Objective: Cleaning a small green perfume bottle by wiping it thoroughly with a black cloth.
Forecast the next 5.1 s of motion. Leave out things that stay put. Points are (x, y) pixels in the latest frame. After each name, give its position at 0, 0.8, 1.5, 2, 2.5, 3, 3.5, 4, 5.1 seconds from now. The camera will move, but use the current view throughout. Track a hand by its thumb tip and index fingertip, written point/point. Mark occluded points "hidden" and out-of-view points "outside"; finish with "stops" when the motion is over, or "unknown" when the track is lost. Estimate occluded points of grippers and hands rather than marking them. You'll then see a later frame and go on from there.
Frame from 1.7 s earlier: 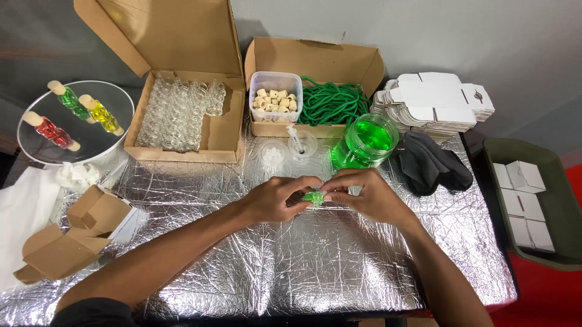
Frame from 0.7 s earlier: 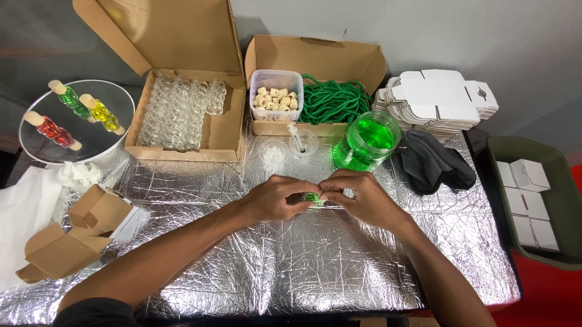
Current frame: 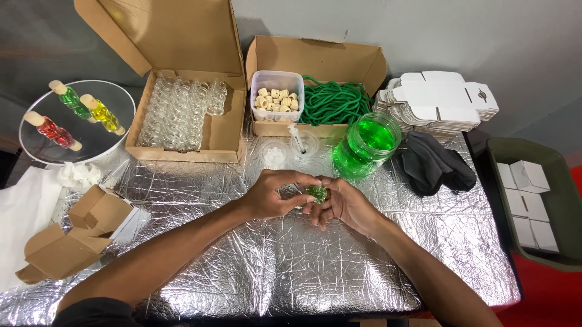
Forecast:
small green perfume bottle: (316, 193) (317, 193) (318, 194) (318, 196) (317, 195) (316, 195) (313, 186) (318, 198) (338, 176)
left hand: (311, 197)/(320, 183) (311, 198)/(319, 179) (311, 199)/(314, 177) (312, 202)/(310, 173) (311, 202)/(307, 174) (312, 202)/(305, 173) (307, 190)/(297, 149) (302, 184)/(306, 155) (305, 185)/(311, 167)
right hand: (329, 182)/(305, 184) (326, 181)/(302, 188) (328, 182)/(304, 189) (322, 184)/(306, 191) (325, 184)/(308, 187) (325, 182)/(306, 187) (315, 209)/(318, 164) (315, 210)/(332, 189) (355, 162)/(334, 176)

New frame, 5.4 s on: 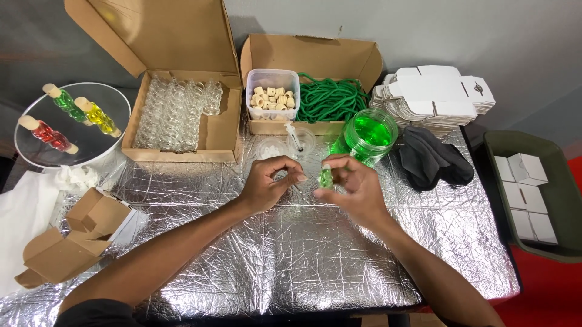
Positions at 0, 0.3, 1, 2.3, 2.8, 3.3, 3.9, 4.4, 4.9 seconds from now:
small green perfume bottle: (326, 178) (321, 182) (314, 184) (311, 178) (309, 176) (313, 192) (315, 191) (320, 202) (316, 199)
black cloth: (434, 161) (434, 161) (434, 161) (421, 161) (435, 224) (349, 217) (346, 219) (344, 225) (344, 231)
left hand: (303, 175)/(303, 175) (311, 202)/(314, 167) (308, 198)/(314, 167) (309, 192)/(315, 166) (306, 188)/(315, 165) (303, 197)/(316, 164) (306, 194)/(314, 157) (315, 208)/(318, 166) (309, 209)/(328, 203)
right hand: (317, 203)/(324, 174) (323, 192)/(326, 169) (320, 196)/(323, 155) (420, 146)/(429, 143) (424, 199)/(405, 194) (337, 184)/(340, 168) (337, 183)/(324, 174) (329, 195)/(325, 184) (328, 199)/(322, 186)

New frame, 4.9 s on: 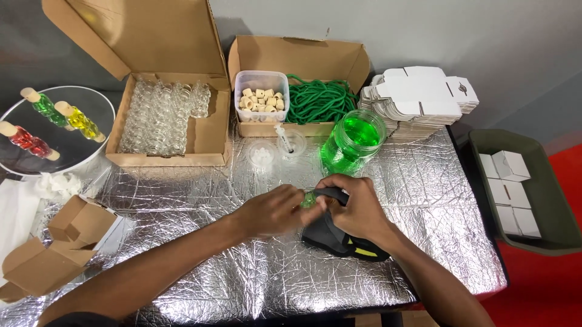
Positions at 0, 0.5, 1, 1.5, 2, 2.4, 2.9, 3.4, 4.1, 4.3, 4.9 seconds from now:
small green perfume bottle: (308, 200) (307, 191) (307, 198) (301, 196) (300, 193) (302, 194) (311, 190) (307, 193) (320, 183) (316, 187) (309, 193)
black cloth: (336, 232) (333, 218) (327, 217) (324, 223) (323, 220) (326, 226) (329, 224) (327, 225) (332, 213) (331, 217) (328, 222)
left hand: (302, 211)/(320, 204) (301, 197)/(299, 154) (301, 199)/(306, 157) (295, 189)/(307, 164) (293, 185)/(303, 161) (297, 196)/(295, 163) (301, 192)/(304, 181) (304, 203)/(307, 208) (306, 215)/(309, 209) (304, 206)/(305, 215) (308, 207)/(303, 191)
right hand: (320, 200)/(314, 187) (336, 171)/(325, 167) (327, 181)/(320, 172) (315, 198)/(312, 186) (317, 192)/(311, 176) (313, 192)/(311, 182) (327, 185)/(323, 181) (320, 189)/(321, 187) (336, 180)/(333, 176) (330, 184)/(326, 178) (322, 190)/(320, 182)

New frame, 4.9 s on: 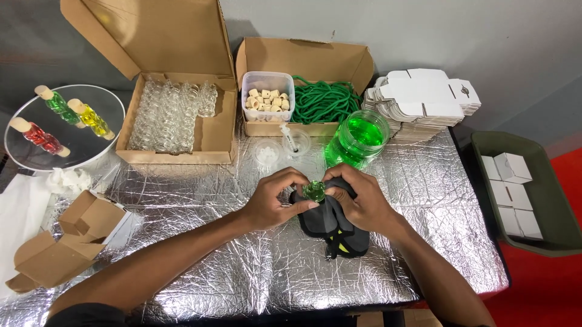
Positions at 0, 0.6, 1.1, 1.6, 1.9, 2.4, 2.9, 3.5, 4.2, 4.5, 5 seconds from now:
small green perfume bottle: (314, 191) (313, 191) (310, 189) (307, 188) (307, 190) (308, 189) (312, 187) (312, 194) (309, 197) (305, 201) (306, 196)
left hand: (313, 204)/(308, 188) (307, 195)/(308, 189) (308, 205)/(310, 193) (306, 201)/(302, 206) (307, 203)/(299, 206) (309, 204)/(310, 190) (309, 199)/(307, 194) (317, 206)/(309, 197) (310, 211)/(310, 204) (311, 213)/(300, 198) (314, 207)/(312, 175)
right hand: (327, 187)/(325, 180) (326, 191)/(325, 184) (323, 190)/(321, 180) (326, 188)/(316, 179) (323, 189)/(320, 177) (322, 191)/(319, 179) (324, 188)/(322, 175) (325, 187)/(321, 177) (321, 195)/(317, 186) (316, 196)/(313, 184) (328, 177)/(317, 170)

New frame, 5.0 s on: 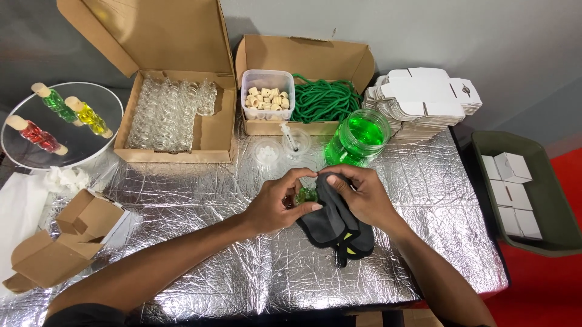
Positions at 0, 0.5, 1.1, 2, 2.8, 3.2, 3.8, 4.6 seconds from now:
small green perfume bottle: (306, 196) (308, 194) (305, 198) (305, 193) (299, 197) (301, 200) (302, 204) (301, 213)
black cloth: (336, 219) (335, 217) (331, 222) (330, 221) (328, 228) (327, 233) (327, 235) (326, 240)
left hand: (314, 207)/(312, 175) (314, 213)/(312, 176) (313, 213)/(307, 184) (315, 208)/(307, 172) (315, 210)/(299, 180) (315, 213)/(308, 183) (314, 219)/(310, 191) (316, 234)/(305, 199)
right hand: (329, 177)/(318, 170) (332, 169)/(324, 161) (322, 173)/(314, 172) (324, 176)/(321, 173) (309, 199)/(308, 179) (307, 203)/(304, 191) (304, 205)/(302, 198) (307, 215)/(302, 215)

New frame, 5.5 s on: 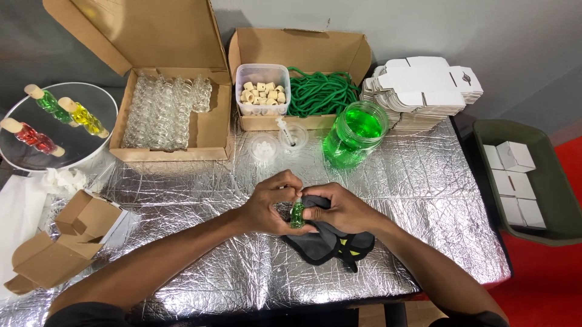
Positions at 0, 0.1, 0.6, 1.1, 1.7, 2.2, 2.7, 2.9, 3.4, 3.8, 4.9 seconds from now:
small green perfume bottle: (297, 213) (298, 212) (300, 206) (302, 196) (307, 198) (305, 192) (299, 180) (303, 183) (300, 185) (300, 184) hidden
black cloth: (327, 238) (327, 238) (328, 233) (330, 227) (330, 211) (322, 215) (319, 214) (331, 207) (327, 214) (325, 215) (330, 220)
left hand: (313, 227)/(295, 208) (314, 227)/(295, 205) (317, 225)/(304, 186) (318, 213)/(305, 179) (312, 226)/(313, 179) (307, 216)/(310, 173) (307, 193)/(297, 148) (307, 199)/(304, 151) (308, 202)/(302, 139) (303, 193)/(300, 142) (300, 210)/(319, 186)
right hand: (304, 214)/(293, 209) (306, 212)/(295, 205) (306, 208)/(303, 209) (309, 192)/(302, 192) (324, 175)/(327, 159) (320, 179)/(314, 161) (318, 181)/(312, 166) (331, 167)/(327, 153) (319, 185)/(311, 169) (317, 182)/(314, 171) (316, 194)/(316, 179)

